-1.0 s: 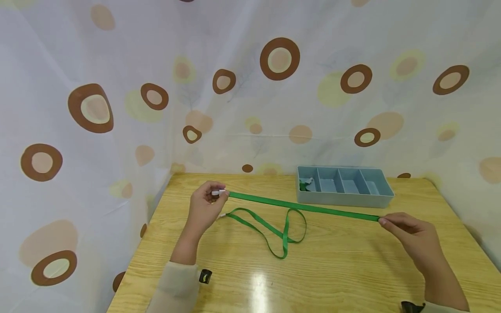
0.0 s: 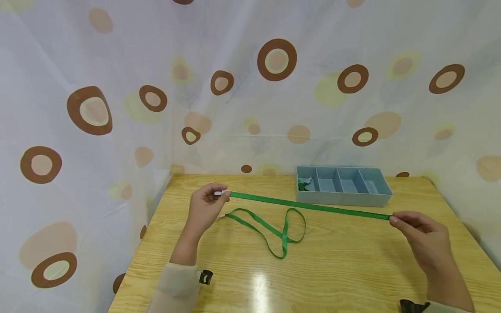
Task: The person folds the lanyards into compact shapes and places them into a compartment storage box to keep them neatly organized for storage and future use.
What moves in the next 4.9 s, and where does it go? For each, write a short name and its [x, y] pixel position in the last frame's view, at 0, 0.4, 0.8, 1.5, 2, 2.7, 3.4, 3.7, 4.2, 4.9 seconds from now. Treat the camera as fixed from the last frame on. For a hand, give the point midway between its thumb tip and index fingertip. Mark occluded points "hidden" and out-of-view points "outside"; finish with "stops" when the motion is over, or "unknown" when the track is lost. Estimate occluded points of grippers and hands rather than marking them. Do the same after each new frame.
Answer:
wide green lanyard with white clip: [305, 206] [305, 208] [298, 221] [289, 231] [297, 216] [307, 209] [304, 209] [302, 211] [294, 221] [284, 230]
left hand: [236, 190] [237, 192] [243, 193] [261, 194] [239, 189] [235, 190] [236, 190] [244, 188] [259, 190] [271, 192]
right hand: [393, 214] [391, 215] [370, 216] [339, 207] [371, 208] [393, 215] [387, 207] [373, 203] [344, 196] [312, 194]

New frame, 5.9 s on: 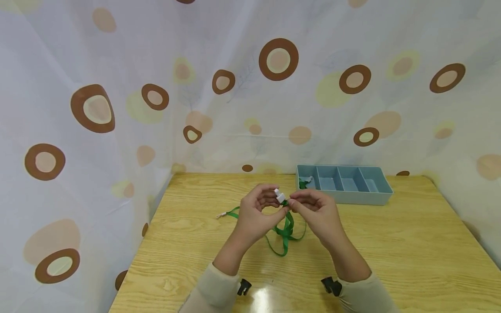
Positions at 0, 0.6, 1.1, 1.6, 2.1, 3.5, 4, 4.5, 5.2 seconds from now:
wide green lanyard with white clip: [287, 221] [286, 222] [283, 213] [281, 206] [275, 200] [293, 205] [295, 206] [295, 206] [294, 218]
left hand: [289, 198] [285, 195] [279, 190] [272, 184] [255, 179] [261, 184] [262, 186] [264, 186] [275, 194]
right hand: [294, 198] [291, 202] [291, 213] [293, 222] [310, 220] [337, 219] [340, 217] [339, 214] [332, 217]

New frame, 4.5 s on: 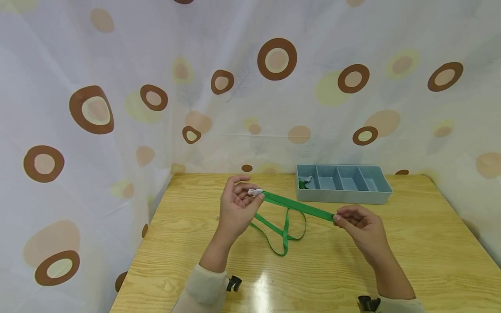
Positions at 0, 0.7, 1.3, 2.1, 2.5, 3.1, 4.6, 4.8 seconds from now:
wide green lanyard with white clip: [294, 205] [294, 218] [291, 224] [290, 221] [290, 219] stops
left hand: [263, 186] [274, 194] [286, 202] [293, 205] [293, 205] [294, 207] [289, 206] [286, 202]
right hand: [339, 213] [332, 216] [316, 216] [300, 214] [301, 212] [303, 213] [297, 217] [296, 223]

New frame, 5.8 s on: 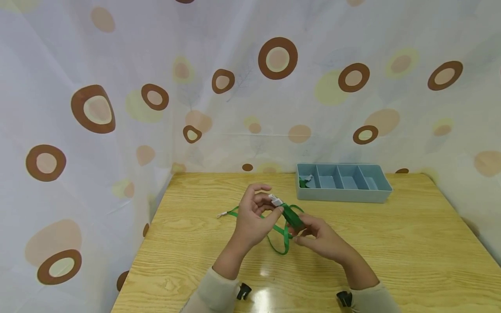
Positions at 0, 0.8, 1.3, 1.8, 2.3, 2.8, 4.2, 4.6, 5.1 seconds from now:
wide green lanyard with white clip: [290, 216] [288, 218] [290, 223] [292, 227] [294, 227] [295, 227] [290, 219] [288, 221] [282, 212]
left hand: [283, 198] [279, 200] [287, 204] [289, 206] [291, 203] [291, 201] [295, 209] [292, 206] [284, 197]
right hand: [295, 230] [303, 219] [298, 217] [298, 217] [299, 216] [299, 215] [294, 214] [298, 213] [287, 229]

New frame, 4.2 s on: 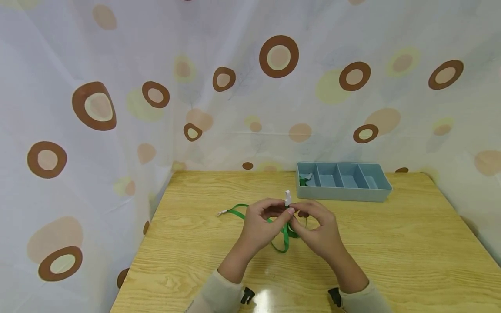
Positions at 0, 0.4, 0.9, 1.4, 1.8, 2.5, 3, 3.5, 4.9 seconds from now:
wide green lanyard with white clip: [290, 217] [288, 219] [283, 210] [281, 207] [283, 208] [283, 207] [281, 203] [281, 201] [275, 212]
left hand: [296, 207] [292, 205] [285, 196] [280, 193] [279, 193] [278, 193] [275, 191] [272, 189] [269, 191]
right hand: [295, 212] [298, 211] [288, 227] [291, 219] [290, 218] [293, 213] [296, 210] [299, 208] [290, 225]

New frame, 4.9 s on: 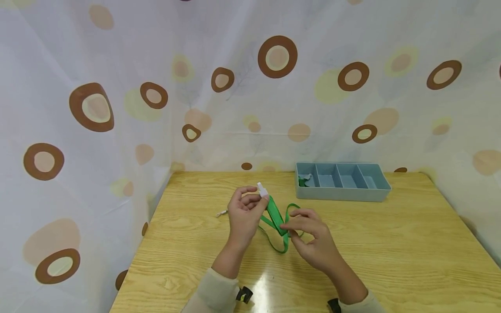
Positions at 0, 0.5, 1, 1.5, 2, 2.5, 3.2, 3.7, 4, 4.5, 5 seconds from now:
wide green lanyard with white clip: [274, 213] [274, 212] [274, 212] [273, 212] [277, 214] [278, 212] [285, 216] [287, 215] stops
left hand: [268, 192] [270, 193] [270, 193] [269, 192] [272, 194] [275, 195] [286, 204] [287, 210] [289, 211] [291, 211] [289, 208]
right hand: [289, 226] [293, 220] [284, 231] [281, 234] [281, 236] [284, 228] [289, 221] [291, 220] [295, 218] [298, 217] [299, 213]

